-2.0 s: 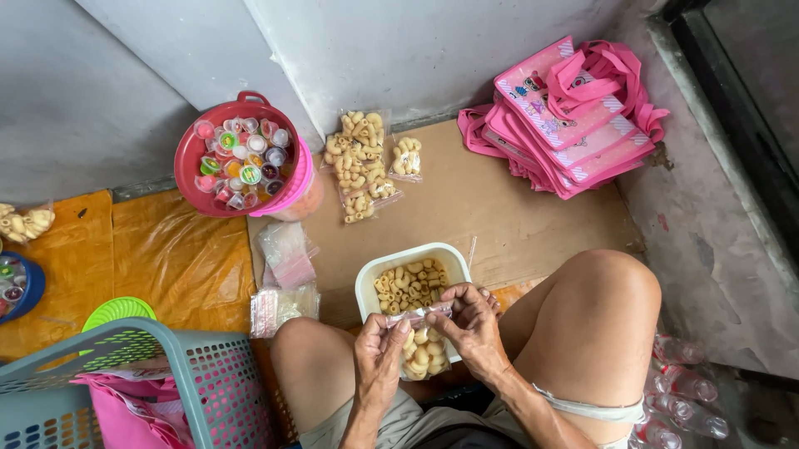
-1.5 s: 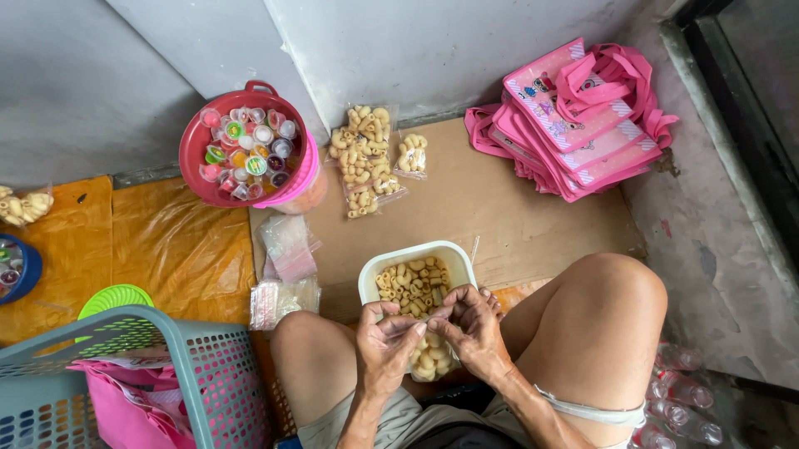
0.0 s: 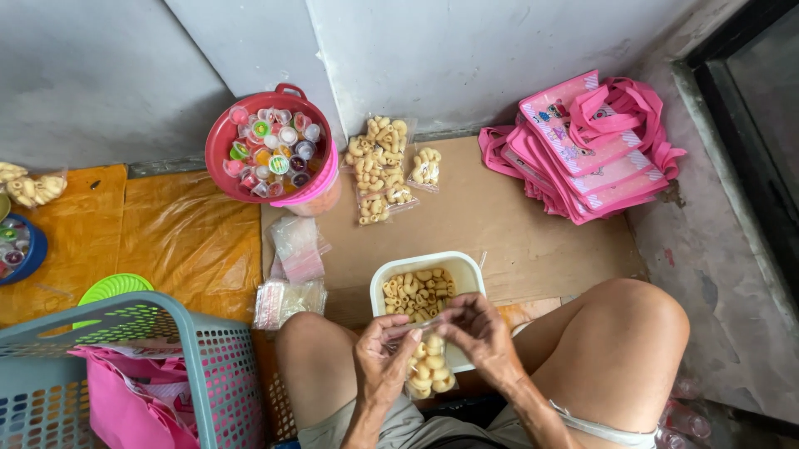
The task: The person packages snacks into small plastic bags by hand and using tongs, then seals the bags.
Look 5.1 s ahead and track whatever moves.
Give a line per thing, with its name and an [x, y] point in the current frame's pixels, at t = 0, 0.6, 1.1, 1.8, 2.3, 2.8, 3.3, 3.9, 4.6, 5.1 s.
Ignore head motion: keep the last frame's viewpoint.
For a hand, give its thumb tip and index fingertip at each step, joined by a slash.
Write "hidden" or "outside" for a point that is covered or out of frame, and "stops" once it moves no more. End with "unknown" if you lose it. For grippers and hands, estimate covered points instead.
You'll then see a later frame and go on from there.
clear zip bag of snacks: [428, 363] [431, 343] [394, 157] stops
metal tongs: hidden hidden [407, 334] [417, 328] [418, 282] [318, 274] [317, 278] [315, 275] [303, 276] [300, 282]
left hand: [418, 335]/[407, 320] [378, 315]/[376, 288] [263, 316]/[258, 314] [297, 308]/[296, 301] [285, 302]/[292, 300] [306, 312]/[303, 305] [312, 307]/[300, 309] [295, 304]/[283, 307] [299, 304]/[296, 297] [299, 298]/[299, 300]
right hand: [443, 330]/[450, 311] [416, 371]/[416, 350] [403, 308]/[409, 286] [424, 350]/[429, 329] [458, 313]/[454, 282] [360, 296]/[347, 268] [350, 293]/[343, 282] [343, 293]/[341, 284] [323, 276]/[325, 284] [310, 288]/[318, 289]

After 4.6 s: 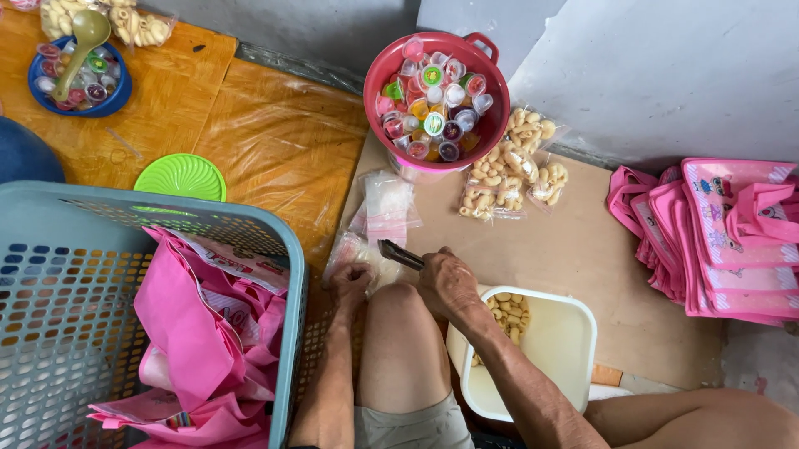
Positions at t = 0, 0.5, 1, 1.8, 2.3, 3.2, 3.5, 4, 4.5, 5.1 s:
clear zip bag for snacks: [350, 259] [350, 261] [358, 268] [487, 383] [493, 384] [499, 381] [505, 379] [433, 362] [445, 347] [448, 349]
metal tongs: [417, 262] [418, 271] [422, 274] [561, 442] [559, 441] [571, 448] [568, 428] [567, 441] [555, 359] [617, 433]
left hand: [369, 271]/[369, 263] [367, 263]/[364, 264] [341, 267]/[340, 264] [480, 352]/[486, 347] [507, 402]/[493, 351] [510, 381]/[495, 357] [549, 428]/[522, 395] [434, 339]/[438, 335] [448, 323]/[449, 320] [444, 322]/[452, 324]
right hand: [429, 266]/[426, 275] [416, 277]/[423, 281] [431, 284]/[437, 282] outside outside/[549, 438] outside/[570, 438] outside/[561, 414] outside/[570, 423] [553, 379]/[553, 361] outside/[617, 419]

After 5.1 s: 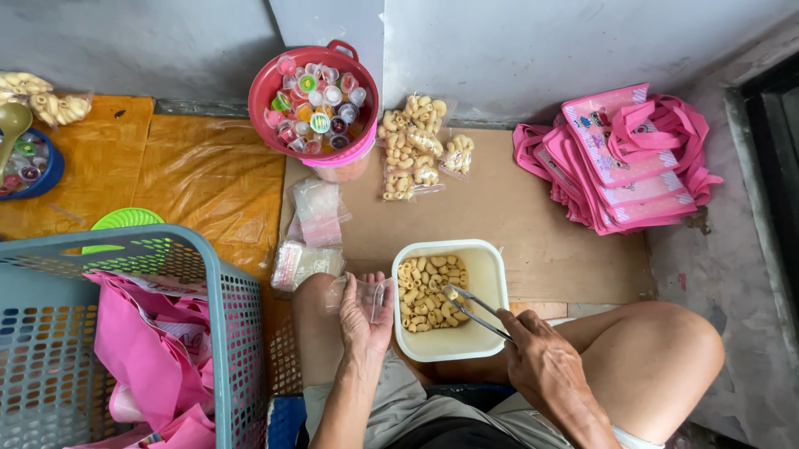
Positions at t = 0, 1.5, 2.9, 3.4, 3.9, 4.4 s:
clear zip bag for snacks: [360, 298] [369, 301] [368, 305] [365, 299] [375, 302] [387, 299]
metal tongs: [486, 317] [456, 274] [429, 303] [467, 306] [444, 330] [430, 324]
left hand: [349, 275]/[360, 277] [354, 280]/[368, 283] [355, 281]/[371, 287] [349, 279]/[367, 283] [367, 283]/[380, 278] [397, 294]/[400, 273]
right hand: [515, 341]/[499, 312] [469, 292]/[468, 282] [447, 313]/[436, 301] [511, 334]/[491, 300] [489, 354]/[467, 315] [463, 354]/[450, 319]

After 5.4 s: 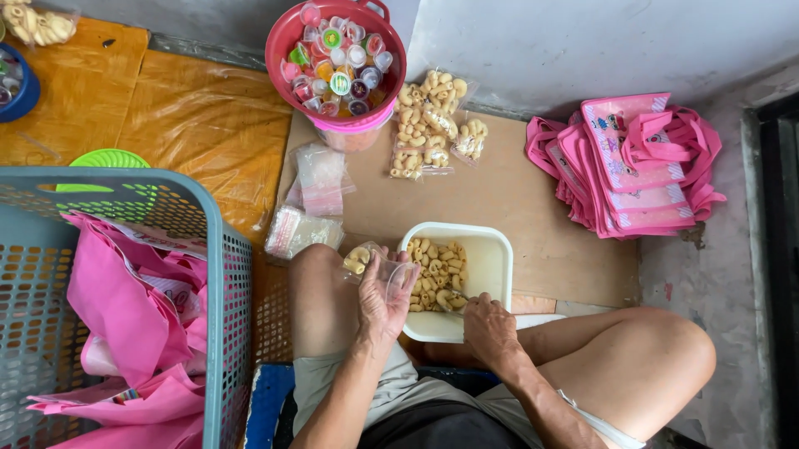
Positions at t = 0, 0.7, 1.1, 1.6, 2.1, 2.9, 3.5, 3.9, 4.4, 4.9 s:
metal tongs: [467, 307] [453, 312] [438, 306] [442, 309] [466, 299] [473, 298] [434, 301] [444, 302] [451, 312] [448, 320]
left hand: [374, 254]/[385, 249] [379, 252]/[391, 250] [395, 265]/[398, 245] [381, 257]/[393, 247] [373, 249]/[380, 243] [368, 250]/[380, 246] [371, 252]/[396, 249] [393, 263]/[403, 241] [382, 262]/[391, 246] [375, 257]/[392, 244]
right hand: [472, 330]/[479, 315] [499, 340]/[477, 307] [465, 336]/[456, 297] [469, 341]/[461, 299] [483, 306]/[484, 303] [501, 305]/[493, 304] [415, 371]/[442, 287] [475, 335]/[464, 294] [483, 351]/[477, 306] [489, 353]/[472, 317]

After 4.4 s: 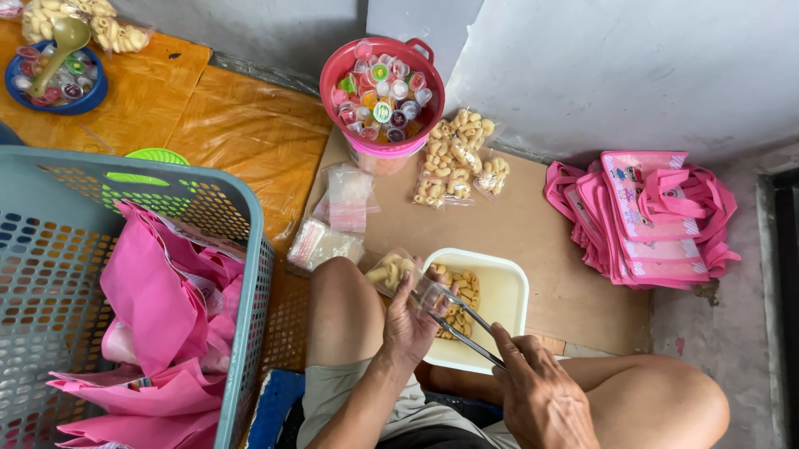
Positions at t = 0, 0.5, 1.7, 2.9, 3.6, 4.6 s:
clear zip bag for snacks: [406, 279] [405, 279] [390, 276] [413, 275] [414, 265] [383, 270]
left hand: [410, 274]/[418, 261] [401, 270]/[417, 260] [378, 268]/[397, 264] [417, 272]/[427, 262] [420, 263]/[434, 250] [386, 264]/[396, 258]
right hand: [498, 371]/[497, 326] [503, 375]/[489, 338] [480, 338]/[474, 327] [494, 352]/[484, 315] [500, 348]/[491, 309] [485, 343]/[476, 335]

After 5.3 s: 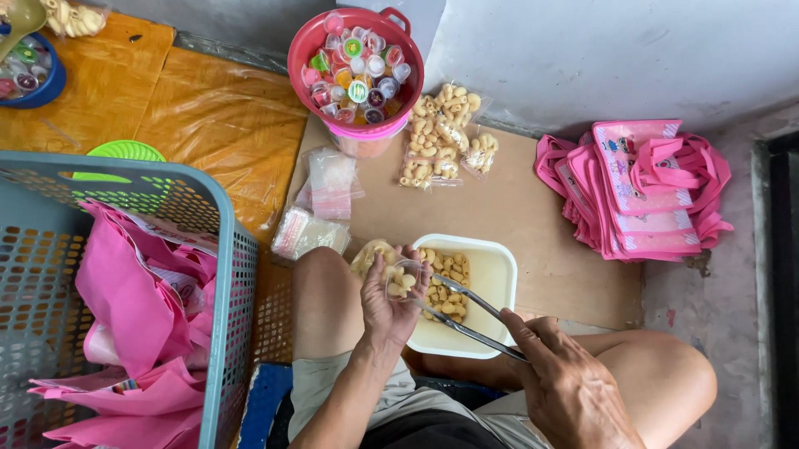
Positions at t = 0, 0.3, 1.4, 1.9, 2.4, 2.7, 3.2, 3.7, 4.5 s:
clear zip bag for snacks: [386, 268] [388, 267] [416, 277] [420, 285] [424, 284] [446, 289] [455, 337] [456, 333] [455, 325]
metal tongs: [477, 319] [460, 315] [450, 270] stops
left hand: [380, 253]/[399, 250] [391, 256]/[401, 249] [421, 273]/[430, 251] [441, 287]/[429, 265] [442, 283]/[409, 256] [416, 301]/[437, 270] [462, 309]/[453, 306] [453, 313]/[450, 303] [451, 308]/[439, 291]
right hand: [527, 359]/[504, 313] [495, 353]/[486, 307] [451, 309]/[457, 289] [465, 295]/[458, 280] [480, 298]/[466, 283] [480, 294]/[478, 295] [486, 308]/[481, 297] [490, 303]/[493, 298] [487, 306]/[497, 300]

